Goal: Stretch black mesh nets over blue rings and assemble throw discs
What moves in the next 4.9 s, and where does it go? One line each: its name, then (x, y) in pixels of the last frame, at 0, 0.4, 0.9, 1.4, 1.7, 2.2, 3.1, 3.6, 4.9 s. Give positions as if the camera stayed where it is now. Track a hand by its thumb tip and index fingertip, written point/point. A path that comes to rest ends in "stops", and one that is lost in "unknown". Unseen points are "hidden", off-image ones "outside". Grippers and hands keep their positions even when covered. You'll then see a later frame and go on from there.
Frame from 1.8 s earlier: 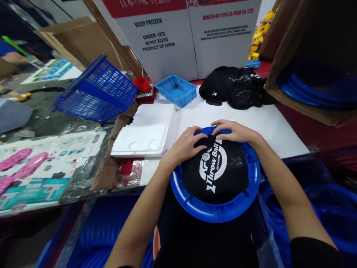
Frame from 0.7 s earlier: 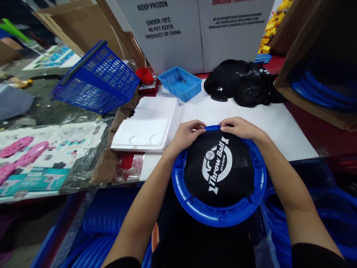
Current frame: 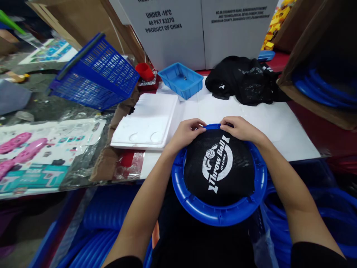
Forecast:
blue plastic ring with pegs: (220, 175) (219, 175) (219, 175) (219, 173) (219, 175) (219, 175) (219, 177) (226, 147) (225, 157)
black Throw Ball mesh net: (219, 166) (218, 166) (219, 166) (219, 165) (219, 166) (219, 166) (219, 168) (224, 142) (221, 151)
left hand: (206, 129)/(206, 127) (207, 129)/(207, 130) (214, 128)/(214, 129) (210, 128)/(214, 125) (210, 130)/(213, 129) (208, 129)/(213, 131) (212, 135)/(213, 135) (199, 128)/(199, 121) (206, 121)/(207, 122)
right hand: (221, 127)/(222, 130) (221, 127)/(221, 130) (218, 128)/(215, 129) (215, 128)/(216, 129) (215, 129)/(214, 129) (217, 132)/(214, 132) (216, 134)/(212, 134) (239, 119)/(240, 119) (230, 123)/(229, 122)

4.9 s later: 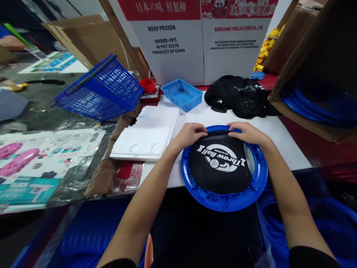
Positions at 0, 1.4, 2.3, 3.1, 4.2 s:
blue plastic ring with pegs: (224, 168) (222, 168) (221, 172) (221, 176) (218, 175)
black Throw Ball mesh net: (221, 162) (218, 161) (217, 166) stops
left hand: (207, 133)/(207, 134) (201, 133)/(206, 135) (212, 143)/(213, 138) (209, 135)/(209, 136) (209, 131)/(209, 135)
right hand: (229, 135)/(228, 134) (230, 129)/(228, 132) (224, 141)/(218, 137) (222, 134)/(221, 135) (212, 134)/(211, 135)

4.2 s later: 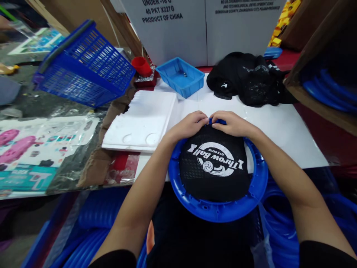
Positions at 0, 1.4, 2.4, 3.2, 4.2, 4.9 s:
blue plastic ring with pegs: (218, 170) (221, 152) (219, 163) (214, 160) (217, 156) (218, 157)
black Throw Ball mesh net: (215, 162) (219, 147) (218, 158) (214, 156) (217, 152) (218, 153)
left hand: (209, 121)/(209, 125) (198, 121)/(199, 118) (201, 124)/(199, 128) (204, 129)/(203, 128) (198, 126)/(199, 126) (197, 119)/(200, 114)
right hand: (213, 125)/(211, 126) (236, 125)/(239, 126) (237, 143)/(243, 140) (233, 129)/(235, 127) (234, 122)/(236, 122) (236, 118)/(239, 121)

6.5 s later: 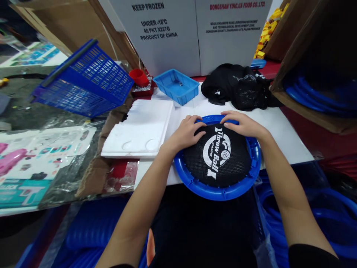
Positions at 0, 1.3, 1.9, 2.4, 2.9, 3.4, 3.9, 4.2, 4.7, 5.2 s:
blue plastic ring with pegs: (217, 158) (217, 164) (216, 164) (216, 166) (217, 170) stops
black Throw Ball mesh net: (217, 154) (216, 159) (216, 158) (215, 160) (216, 163) stops
left hand: (204, 132)/(207, 128) (201, 123)/(202, 121) (198, 126)/(205, 127) (207, 134)/(210, 131) (210, 135)/(209, 134) (208, 126)/(208, 128) (207, 126)/(207, 128) (208, 125)/(208, 128) (212, 131)/(214, 129) (214, 134)/(215, 130)
right hand: (227, 125)/(221, 123) (224, 122)/(222, 123) (223, 123)/(222, 124) (220, 127)/(214, 126) (220, 135)/(209, 133) (215, 126)/(215, 129) (215, 125)/(215, 128) (214, 124)/(214, 127) (216, 124)/(214, 127) (216, 126)/(215, 129)

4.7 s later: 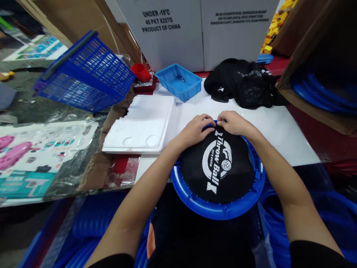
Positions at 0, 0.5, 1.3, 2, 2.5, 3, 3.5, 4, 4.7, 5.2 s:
blue plastic ring with pegs: (218, 170) (218, 169) (217, 160) (219, 154) (221, 161) (220, 160) stops
black Throw Ball mesh net: (217, 163) (217, 163) (217, 155) (218, 150) (221, 157) (219, 156) stops
left hand: (214, 129)/(216, 128) (216, 132)/(217, 128) (203, 123)/(200, 125) (210, 130)/(210, 123) (210, 133)/(208, 129) (206, 122)/(206, 124) (204, 120)/(206, 122) (204, 119)/(206, 122) (203, 120)/(205, 122) (203, 122)/(208, 123)
right hand: (218, 122)/(216, 125) (219, 124)/(217, 127) (229, 130)/(226, 123) (227, 131)/(224, 127) (228, 130)/(228, 128) (226, 126)/(225, 124) (226, 119)/(224, 120) stops

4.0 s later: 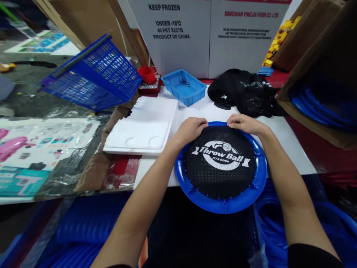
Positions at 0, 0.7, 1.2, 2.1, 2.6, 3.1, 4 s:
blue plastic ring with pegs: (221, 167) (219, 166) (219, 167) (215, 169) (216, 171) (216, 171) (213, 161)
black Throw Ball mesh net: (220, 161) (218, 160) (218, 160) (215, 163) (215, 164) (215, 165) (213, 156)
left hand: (207, 124)/(208, 127) (206, 125)/(207, 127) (205, 126)/(210, 128) (212, 126)/(215, 127) (211, 126)/(215, 126) (209, 127)/(215, 128) (206, 128)/(210, 124)
right hand: (227, 125)/(227, 127) (228, 126)/(226, 128) (228, 125)/(225, 128) (221, 125)/(221, 127) (220, 127)/(219, 128) (220, 127)/(219, 128) (226, 126)/(220, 119)

